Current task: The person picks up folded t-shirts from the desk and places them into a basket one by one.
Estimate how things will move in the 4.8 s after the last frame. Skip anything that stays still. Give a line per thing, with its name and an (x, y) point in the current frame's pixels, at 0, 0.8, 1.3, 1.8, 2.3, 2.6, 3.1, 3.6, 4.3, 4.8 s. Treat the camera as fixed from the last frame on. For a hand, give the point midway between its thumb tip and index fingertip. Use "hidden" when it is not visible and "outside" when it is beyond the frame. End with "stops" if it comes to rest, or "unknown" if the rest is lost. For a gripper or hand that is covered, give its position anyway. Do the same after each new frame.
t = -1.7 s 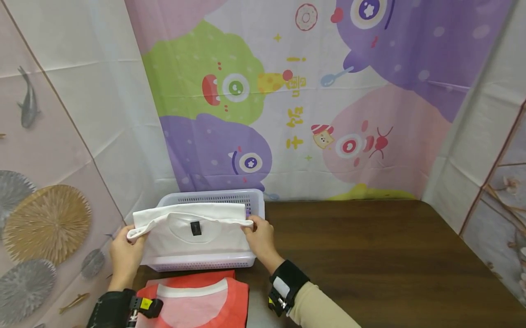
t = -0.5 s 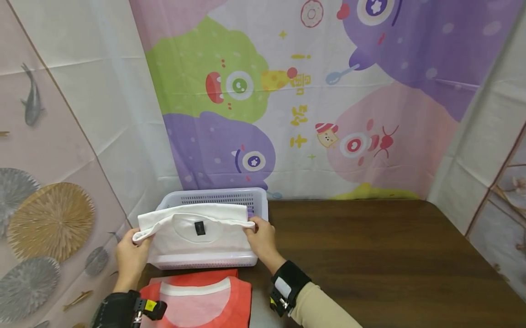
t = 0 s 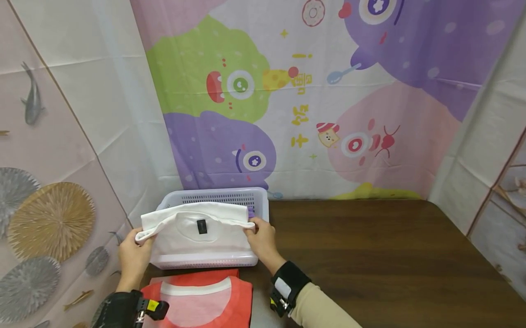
folded white t-shirt: (196, 232) (199, 231) (201, 230) (204, 230) (207, 231) (208, 230) (212, 232) stops
left hand: (154, 229) (160, 229) (168, 231) (172, 231) (176, 231) (175, 230) (175, 231) (174, 231) (174, 239) unknown
right hand: (244, 224) (241, 228) (239, 232) (238, 232) (238, 232) (240, 230) (241, 229) (242, 227) (257, 230) (268, 245)

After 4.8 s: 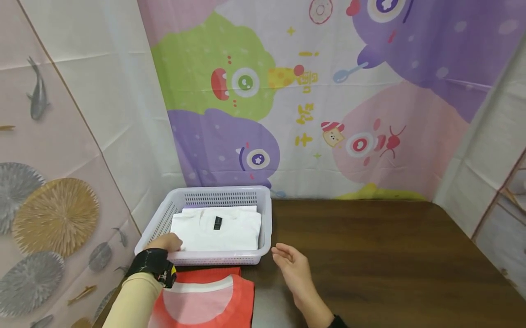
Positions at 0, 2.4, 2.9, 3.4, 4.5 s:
folded red and pink t-shirt: (204, 301) (265, 310) (314, 313) (321, 314) (330, 316)
right hand: (271, 244) outside outside (362, 312) (364, 299)

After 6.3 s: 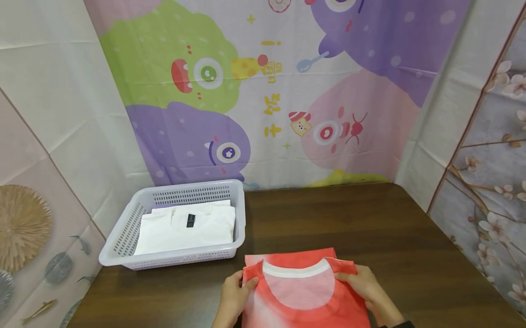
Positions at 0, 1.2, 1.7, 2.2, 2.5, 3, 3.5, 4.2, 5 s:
folded red and pink t-shirt: (302, 295) (293, 288) (288, 285) (280, 279) (271, 276) (255, 267) (233, 258) (203, 243) (176, 227)
left hand: (253, 269) (240, 270) (234, 267) (225, 264) (216, 262) (199, 256) (178, 250) (144, 236) (119, 219)
right hand: (330, 266) (328, 268) (325, 266) (319, 262) (311, 260) (297, 250) (279, 242) (254, 229) (231, 214)

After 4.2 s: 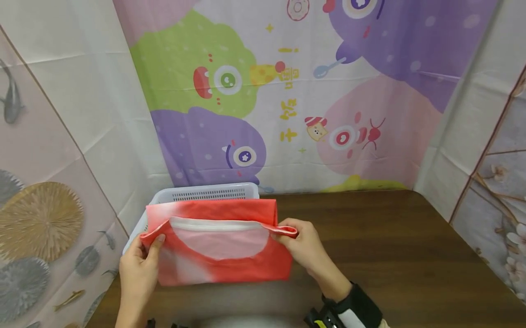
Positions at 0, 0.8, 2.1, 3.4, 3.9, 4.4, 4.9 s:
folded red and pink t-shirt: (220, 242) (196, 226) (189, 217) (187, 227) (191, 226) (204, 227) (204, 226)
left hand: (165, 233) (143, 216) (145, 207) (149, 223) (160, 225) stops
right hand: (270, 231) (247, 215) (234, 205) (228, 219) (226, 224) (233, 219) (234, 219)

